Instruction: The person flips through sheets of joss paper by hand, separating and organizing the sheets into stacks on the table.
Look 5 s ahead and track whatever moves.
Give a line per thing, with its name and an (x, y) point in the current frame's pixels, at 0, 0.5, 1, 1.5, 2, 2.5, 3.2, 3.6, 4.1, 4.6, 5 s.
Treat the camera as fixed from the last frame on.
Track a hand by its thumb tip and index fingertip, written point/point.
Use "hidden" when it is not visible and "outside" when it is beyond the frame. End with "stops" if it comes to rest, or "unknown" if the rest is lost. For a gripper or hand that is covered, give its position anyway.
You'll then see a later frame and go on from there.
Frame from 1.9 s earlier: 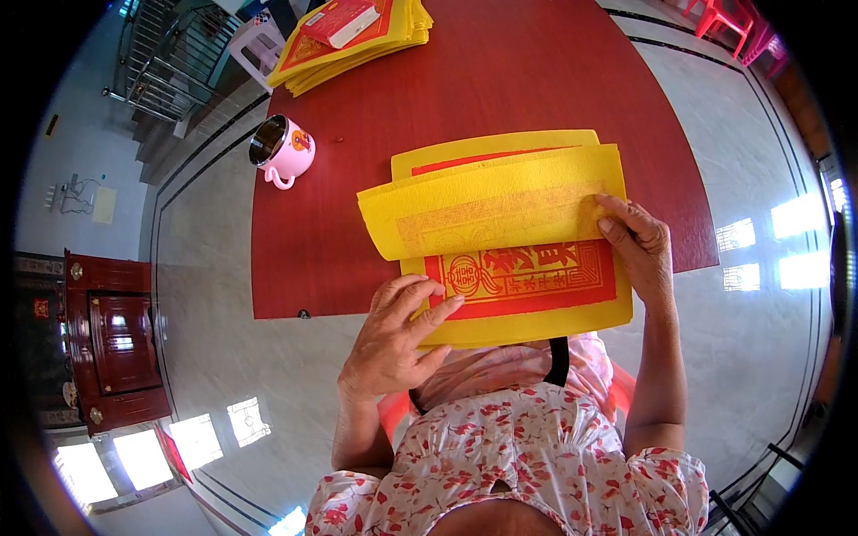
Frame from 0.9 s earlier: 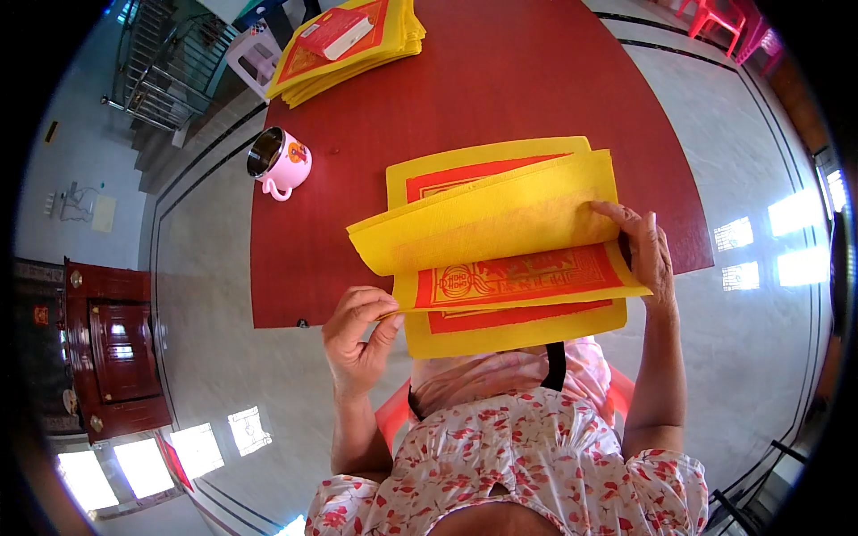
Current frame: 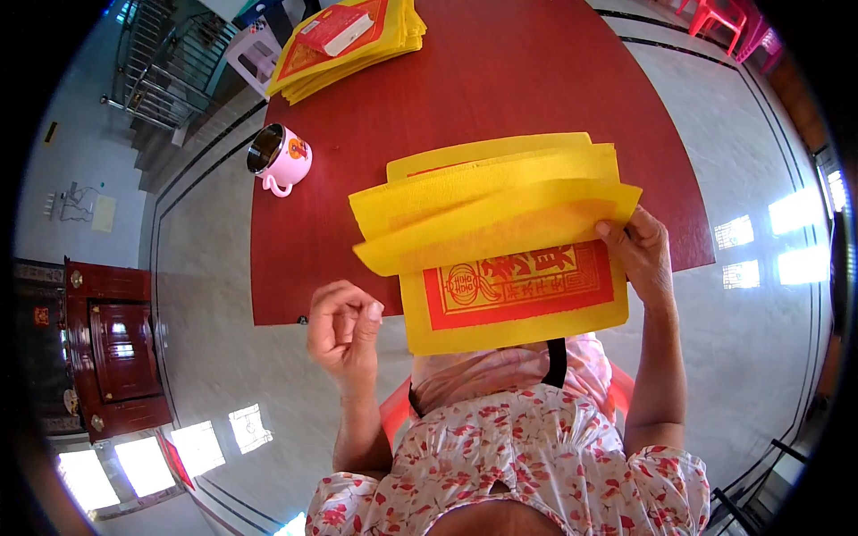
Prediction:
bunch of yellow and red joss paper: (488, 190) (488, 209) (487, 209) (487, 210) (487, 210) (486, 210) (486, 210) (487, 209) (488, 212) (487, 201) (488, 205)
yellow and red joss paper sheet: (515, 276) (515, 276) (515, 276) (515, 276) (515, 276) (515, 276) (509, 271) (514, 271) (511, 260) (506, 238) (497, 215)
left hand: (362, 300)/(354, 294) (449, 357)/(455, 313) (447, 355)/(457, 311) (446, 353)/(457, 313) (444, 353)/(455, 313) (445, 352)/(457, 312) (445, 349)/(446, 309) (419, 327)/(407, 311) (399, 301)/(389, 298) (378, 297)/(368, 297) (444, 345)/(449, 313)
right hand: (597, 229)/(591, 203) (599, 223)/(604, 180) (597, 221)/(599, 184) (600, 220)/(598, 186) (599, 221)/(598, 186) (600, 220)/(598, 186) (599, 219)/(599, 185) (602, 222)/(600, 186) (684, 216)/(600, 187) (602, 227)/(596, 194) (605, 213)/(627, 159)

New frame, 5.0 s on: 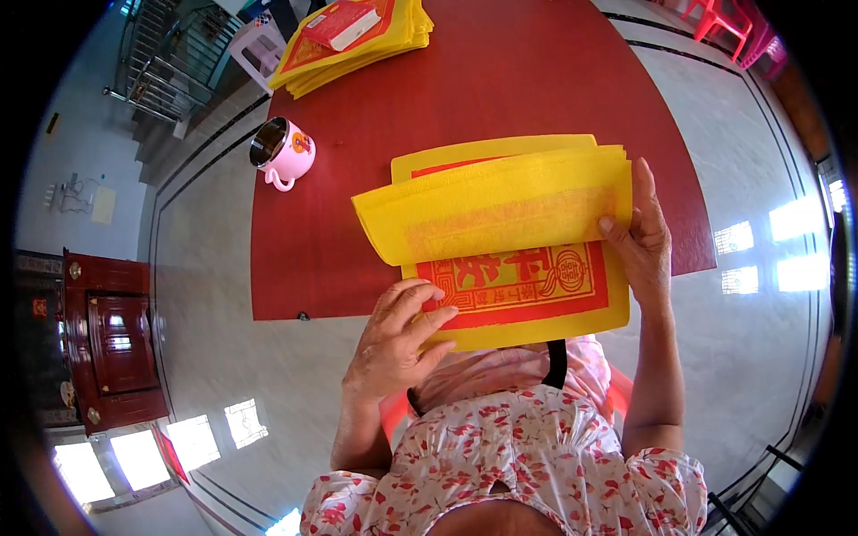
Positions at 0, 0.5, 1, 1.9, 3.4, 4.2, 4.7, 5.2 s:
right hand: (610, 215)/(633, 162) (603, 221)/(602, 189) (603, 220)/(603, 191) (603, 220)/(602, 189) (603, 220)/(601, 190) (602, 221)/(602, 190) (606, 221)/(603, 191) (680, 211)/(606, 189)

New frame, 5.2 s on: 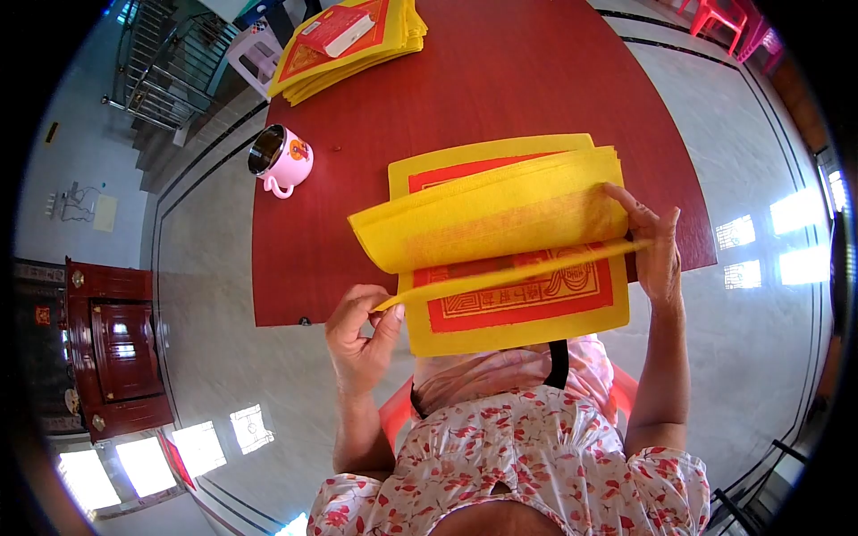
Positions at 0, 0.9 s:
yellow and red joss paper sheet: (511, 273) (502, 219)
left hand: (401, 309)/(396, 301) (434, 332)/(425, 315)
right hand: (678, 209)/(603, 189) (605, 220)/(607, 179)

